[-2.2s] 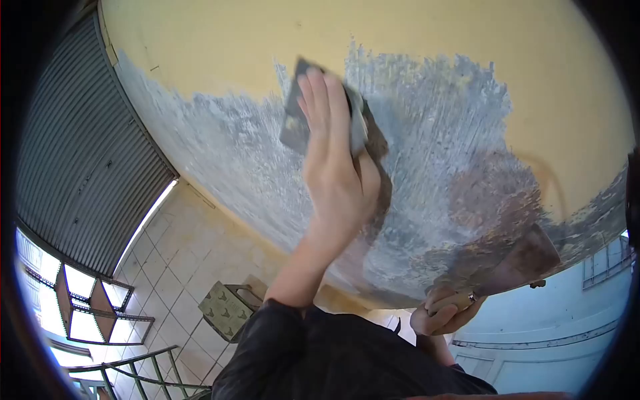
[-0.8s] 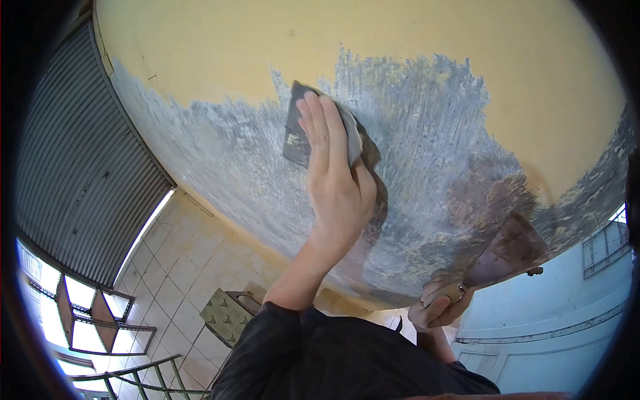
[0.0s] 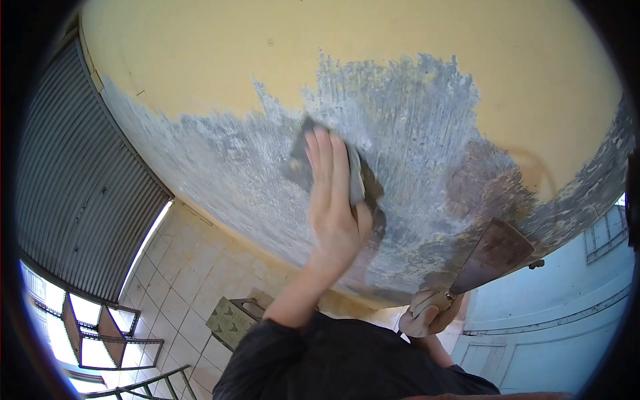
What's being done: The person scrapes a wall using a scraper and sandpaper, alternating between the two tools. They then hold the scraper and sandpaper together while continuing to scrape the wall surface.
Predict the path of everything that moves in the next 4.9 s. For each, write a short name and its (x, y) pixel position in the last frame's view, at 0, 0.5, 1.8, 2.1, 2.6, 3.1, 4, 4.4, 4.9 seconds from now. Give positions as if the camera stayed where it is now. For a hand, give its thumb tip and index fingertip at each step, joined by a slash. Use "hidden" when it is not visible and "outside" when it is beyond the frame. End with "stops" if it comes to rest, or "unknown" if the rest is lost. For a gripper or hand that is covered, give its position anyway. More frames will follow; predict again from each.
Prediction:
dark gray folded sandpaper: (320, 165) (334, 182) (292, 109) (310, 154) (292, 121) (318, 171) (298, 104) (293, 114) (309, 172)
metal scraper with wooden handle: (478, 268) (466, 248) (445, 241) (440, 240) (452, 240) (452, 250) (443, 269) (439, 282) (444, 299)
left hand: (342, 184)/(332, 129) (350, 199)/(345, 151) (326, 135)/(312, 90) (331, 161)/(320, 122) (319, 158)/(306, 102) (335, 183)/(326, 128) (327, 151)/(323, 85) (322, 158)/(319, 96) (333, 191)/(329, 140)
right hand: (427, 308)/(456, 286) (412, 302)/(446, 284) (412, 296)/(437, 266) (403, 296)/(431, 283) (414, 296)/(440, 263) (411, 304)/(428, 274) (387, 319)/(424, 292) (375, 327)/(400, 318) (375, 333)/(393, 335)

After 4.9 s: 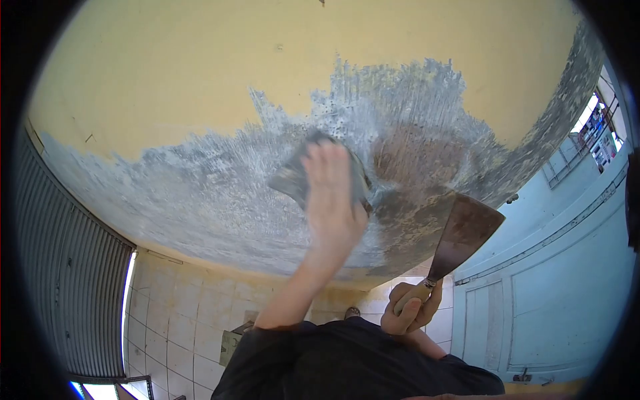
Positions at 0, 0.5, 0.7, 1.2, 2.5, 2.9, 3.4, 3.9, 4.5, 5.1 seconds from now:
dark gray folded sandpaper: (316, 174) (314, 155) (316, 151) (331, 156) (309, 144) (308, 169) (281, 274) (282, 271) (296, 251) (298, 248)
metal scraper with wooden handle: (454, 248) (444, 245) (445, 244) (442, 247) (451, 244) (437, 240) (376, 242) (330, 247) (309, 221) (311, 219)
left hand: (339, 186)/(334, 139) (336, 177)/(336, 128) (343, 171)/(345, 116) (355, 184)/(362, 130) (336, 165)/(337, 112) (335, 191)/(336, 143) (275, 268)/(282, 271) (264, 253)/(280, 256) (285, 217)/(293, 229) (287, 216)/(291, 227)
right hand: (408, 299)/(426, 293) (404, 297)/(431, 270) (409, 295)/(434, 261) (407, 297)/(426, 271) (408, 296)/(433, 268) (407, 293)/(428, 259) (378, 290)/(388, 265) (344, 293)/(347, 264) (343, 266)/(340, 242) (345, 261)/(343, 240)

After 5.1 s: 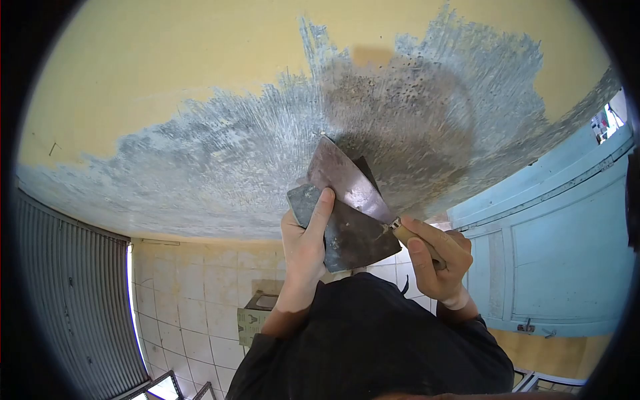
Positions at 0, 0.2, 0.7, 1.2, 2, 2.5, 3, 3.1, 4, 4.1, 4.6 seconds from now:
dark gray folded sandpaper: (345, 228) (344, 227) (351, 219) (350, 218) (343, 226) (340, 224) (338, 221) (340, 222) (297, 251) (291, 252) (265, 259)
metal scraper with wooden handle: (364, 195) (363, 195) (367, 190) (366, 190) (360, 198) (358, 200) (357, 197) (360, 198) (312, 229) (306, 230) (272, 236)
left hand: (326, 191)/(331, 203) (323, 193)/(331, 204) (328, 189)/(335, 196) (327, 189)/(334, 198) (319, 196)/(325, 209) (316, 194)/(324, 198) (316, 191)/(323, 196) (319, 191)/(325, 197) (278, 226)/(288, 228) (272, 229)/(283, 231) (254, 236)/(262, 237)
right hand: (411, 241)/(408, 218) (416, 236)/(411, 213) (416, 229)/(411, 206) (418, 228)/(413, 205) (414, 238)/(407, 217) (421, 233)/(406, 220) (409, 243)/(402, 223) (411, 242)/(403, 221) (343, 271)/(345, 257) (335, 274)/(339, 262) (295, 278)/(299, 266)

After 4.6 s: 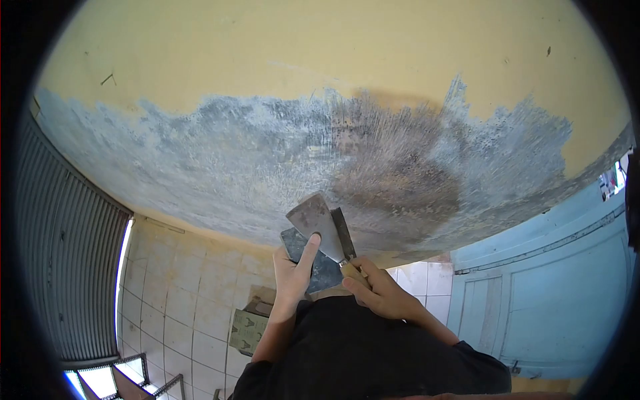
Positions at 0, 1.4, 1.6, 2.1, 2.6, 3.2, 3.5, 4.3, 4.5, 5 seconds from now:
dark gray folded sandpaper: (318, 260) (339, 251) (334, 258) (372, 268) (456, 267) (507, 270) (513, 271) (529, 271) (531, 271) (532, 264)
metal scraper with wooden handle: (328, 239) (339, 239) (337, 243) (391, 254) (476, 253) (550, 228) (552, 216) (549, 215) (549, 215) (551, 209)
left hand: (314, 235)/(318, 239) (341, 256)/(336, 258) (335, 257)/(329, 259) (380, 266)/(373, 266) (459, 266)/(455, 267) (506, 261)/(507, 246) (510, 264)/(509, 253) (533, 258)/(520, 271) (533, 259)/(520, 273) (533, 250)/(520, 262)
right hand: (346, 282)/(347, 272) (336, 304)/(347, 288) (350, 303)/(359, 286) (405, 266)/(405, 243) (485, 254)/(487, 248) (549, 209)/(556, 207) (555, 191)/(564, 186) (560, 190)/(565, 179) (560, 189)/(566, 179) (564, 183)/(570, 173)

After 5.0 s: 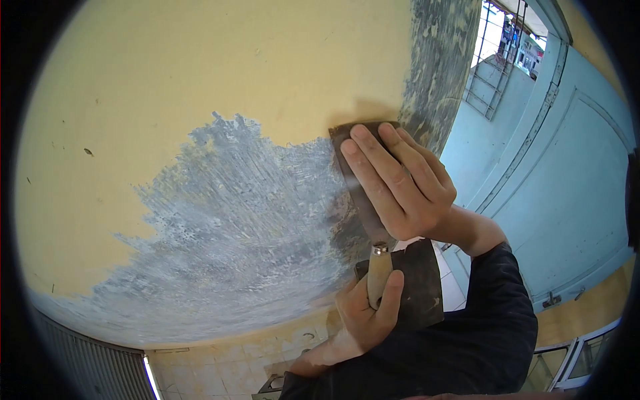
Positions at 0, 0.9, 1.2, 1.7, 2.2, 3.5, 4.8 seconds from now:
dark gray folded sandpaper: (406, 286) (415, 296) (415, 292) (410, 287) (421, 290) (428, 292) (431, 293)
metal scraper with wooden handle: (374, 210) (377, 224) (376, 223) (361, 217) (374, 223) stops
left hand: (393, 272)/(386, 291) (404, 290)/(394, 310) (395, 290)/(393, 306) (388, 286)/(388, 305) (400, 288)/(400, 307) (413, 286)/(409, 305) (409, 286)/(410, 305)
right hand: (365, 160)/(354, 142) (364, 174)/(355, 158) (361, 170)/(354, 154) (339, 157)/(335, 140) (353, 173)/(349, 158) (352, 175)/(344, 159) (354, 168)/(348, 150)

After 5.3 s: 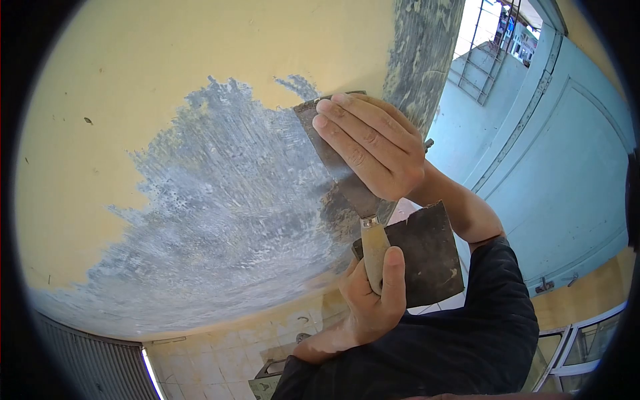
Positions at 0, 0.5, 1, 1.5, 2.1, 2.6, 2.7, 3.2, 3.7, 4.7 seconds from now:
dark gray folded sandpaper: (414, 258) (402, 247) (418, 262) (415, 257) (407, 257) (403, 255) (406, 265) (411, 265) (398, 262) (401, 269)
metal scraper with wooden handle: (354, 185) (324, 170) (358, 190) (348, 184) (341, 188) (333, 184) (343, 197) (349, 199) (329, 196) (339, 198)
left hand: (388, 249)/(394, 272) (377, 243)/(377, 266) (391, 255)/(398, 277) (383, 254)/(392, 275) (377, 256)/(385, 275) (373, 261)/(379, 276) (377, 267)/(381, 282) (386, 261)/(389, 279) (367, 260)/(378, 278) (369, 262)/(378, 278)
right hand: (336, 134)/(324, 116) (295, 112)/(280, 87) (335, 137)/(325, 120) (322, 131)/(318, 112) (315, 135)/(305, 117) (307, 130)/(303, 111) (315, 138)/(311, 121) (317, 143)/(307, 124) (300, 145)/(290, 128) (310, 140)/(298, 117)

